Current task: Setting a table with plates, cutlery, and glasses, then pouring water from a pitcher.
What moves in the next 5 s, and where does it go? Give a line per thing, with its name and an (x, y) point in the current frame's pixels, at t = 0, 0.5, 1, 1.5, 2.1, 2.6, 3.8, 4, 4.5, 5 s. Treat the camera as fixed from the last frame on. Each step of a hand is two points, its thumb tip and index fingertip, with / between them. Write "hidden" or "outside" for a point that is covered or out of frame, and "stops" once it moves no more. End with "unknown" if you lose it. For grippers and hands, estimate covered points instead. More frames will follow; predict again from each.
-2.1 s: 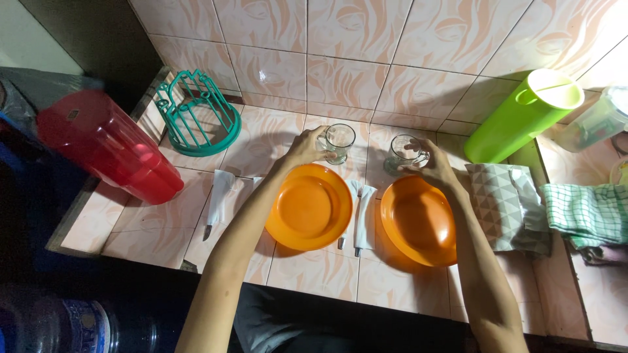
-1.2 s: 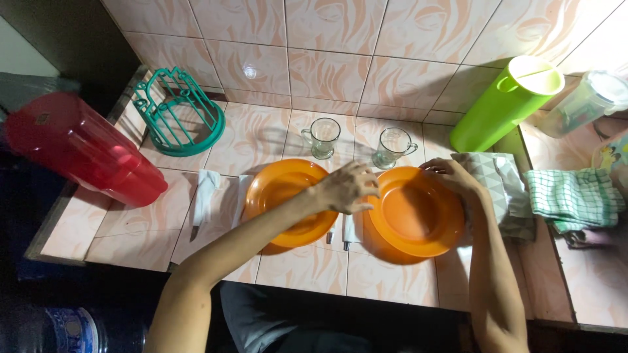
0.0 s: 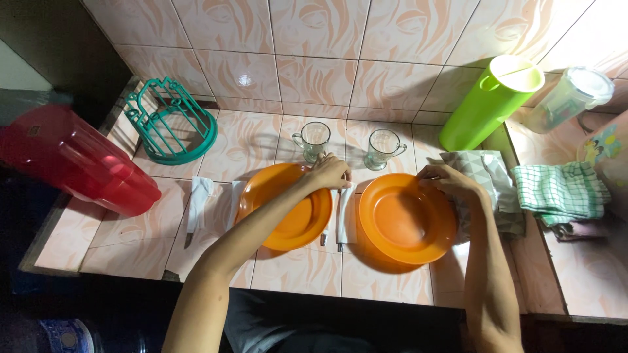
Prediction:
left hand: (347, 188)/(346, 182) (351, 186)/(350, 180) (352, 187)/(350, 181) (341, 178)/(345, 172) (334, 180)/(336, 177) (336, 181)/(339, 178) (333, 184)/(338, 178) (334, 184)/(338, 178) (338, 183)/(341, 174) (298, 171)/(301, 164)
right hand: (421, 185)/(418, 183) (422, 185)/(417, 183) (422, 185)/(418, 183) (423, 186)/(419, 183) (421, 186)/(417, 184) (423, 186)/(418, 184) (421, 186)/(417, 184) (422, 186)/(417, 184) (423, 185)/(419, 181) (421, 171)/(419, 163)

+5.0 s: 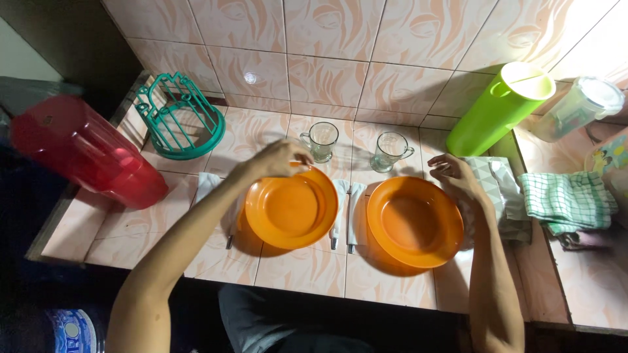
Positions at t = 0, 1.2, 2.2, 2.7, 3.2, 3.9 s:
napkin-wrapped utensil: (204, 190) (204, 190) (199, 204) (198, 203) (200, 201) hidden
napkin-wrapped utensil: (234, 218) (224, 210) (228, 203) stops
left hand: (307, 171)/(310, 164) (238, 179)/(243, 173) (201, 176)/(212, 169) (199, 177)/(209, 170) (197, 175)/(208, 167) (266, 96)/(270, 87)
right hand: (429, 175)/(427, 167) (323, 190)/(330, 181) (325, 195)/(331, 181) (324, 196)/(330, 183) (326, 197)/(334, 184) (554, 121)/(583, 110)

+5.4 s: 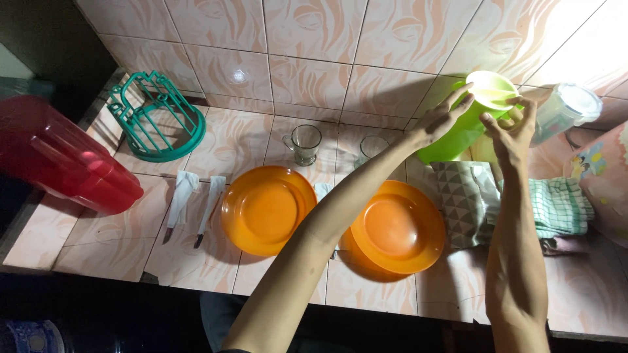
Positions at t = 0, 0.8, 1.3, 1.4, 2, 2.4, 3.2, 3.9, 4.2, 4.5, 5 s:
lime green pitcher: (465, 118) (409, 111) (371, 105) (365, 101) (338, 99) (316, 96) (255, 93) (235, 96) (232, 99) (235, 94) (236, 93)
left hand: (470, 97)/(472, 83) (395, 78)/(392, 86) (354, 70)/(354, 78) (349, 69)/(350, 76) (305, 137)/(293, 105) (297, 159)/(293, 126) (257, 118)/(239, 82) (257, 117)/(218, 79) (253, 120)/(213, 88) (246, 117)/(215, 85) (217, 94)/(204, 74)
right hand: (482, 113)/(511, 104) (422, 106)/(448, 93) (381, 98)/(406, 84) (376, 96)/(401, 81) (349, 92)/(373, 76) (323, 89)/(346, 74) (268, 87)/(290, 64) (263, 83)/(265, 60) (262, 82)/(260, 63) (271, 86)/(264, 71) (273, 97)/(264, 76)

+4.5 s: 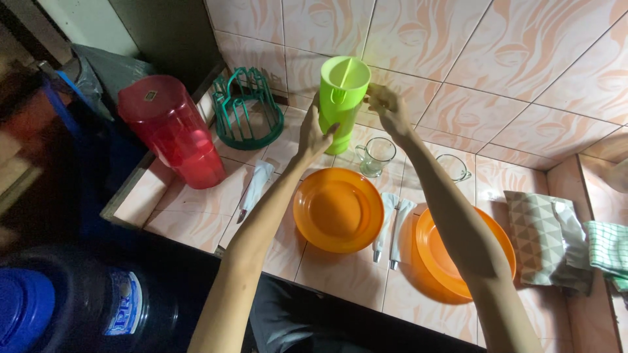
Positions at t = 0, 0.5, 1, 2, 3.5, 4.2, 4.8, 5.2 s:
lime green pitcher: (339, 103) (338, 102) (337, 106) (338, 104) (324, 110) (327, 115) stops
left hand: (340, 124)/(319, 93) (317, 100)/(307, 82) (325, 105)/(315, 90) (324, 107)/(307, 102) (312, 70)/(304, 87) (325, 70)/(310, 89) stops
right hand: (369, 100)/(365, 85) (367, 110)/(363, 90) (360, 114)/(360, 87) (367, 118)/(362, 90) (470, 140)/(474, 129) (349, 168)/(360, 127) (346, 139)/(359, 106) (395, 102)/(388, 99)

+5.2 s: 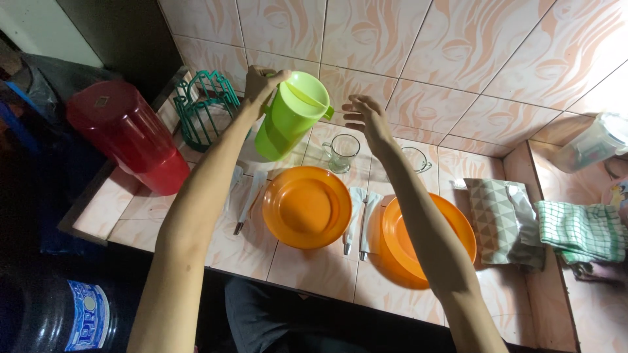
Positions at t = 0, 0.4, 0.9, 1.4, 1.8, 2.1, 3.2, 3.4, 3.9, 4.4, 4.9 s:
lime green pitcher: (290, 116) (296, 113) (296, 114) (298, 111) (302, 112) (303, 113) (302, 110) stops
left hand: (288, 72)/(274, 87) (300, 72)/(282, 89) (305, 73)/(285, 81) (312, 73)/(292, 85) (319, 75)/(298, 81) (321, 77)/(298, 87) (301, 65)/(281, 82) (294, 64)/(278, 84) (276, 66)/(276, 81) (272, 105)/(258, 92) (299, 128)/(271, 94)
right hand: (357, 99)/(352, 95) (346, 94)/(336, 96) (331, 98)/(327, 96) (334, 97)/(330, 93) (340, 101)/(335, 96) (341, 102)/(336, 97) (336, 84)/(333, 83) (333, 81)/(330, 78) (319, 76)/(317, 75) (313, 72)/(301, 67) (317, 75)/(307, 66)

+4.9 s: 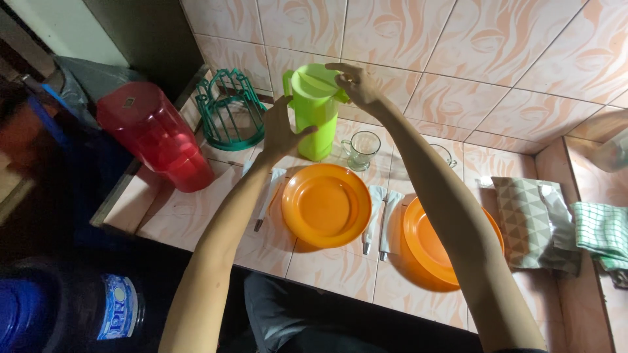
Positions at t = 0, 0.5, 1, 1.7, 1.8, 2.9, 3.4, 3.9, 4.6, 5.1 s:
lime green pitcher: (316, 111) (325, 109) (320, 105) (319, 104) (321, 103) (359, 88) (380, 88) (423, 99) (460, 108) (472, 109)
left hand: (317, 130)/(289, 95) (312, 120)/(302, 96) (313, 127)/(299, 100) (323, 132)/(298, 99) (324, 132)/(300, 98) (348, 117)/(337, 84) (345, 109)/(340, 83) (322, 113)/(314, 95) (349, 83)/(347, 74) (461, 125)/(442, 105)
right hand: (336, 76)/(325, 67) (354, 88)/(347, 73) (341, 96)/(340, 81) (332, 100)/(331, 72) (340, 97)/(339, 68) (395, 79)/(393, 59) (420, 80)/(416, 60) (469, 89)/(464, 72) (508, 98)/(507, 80) (518, 104)/(515, 87)

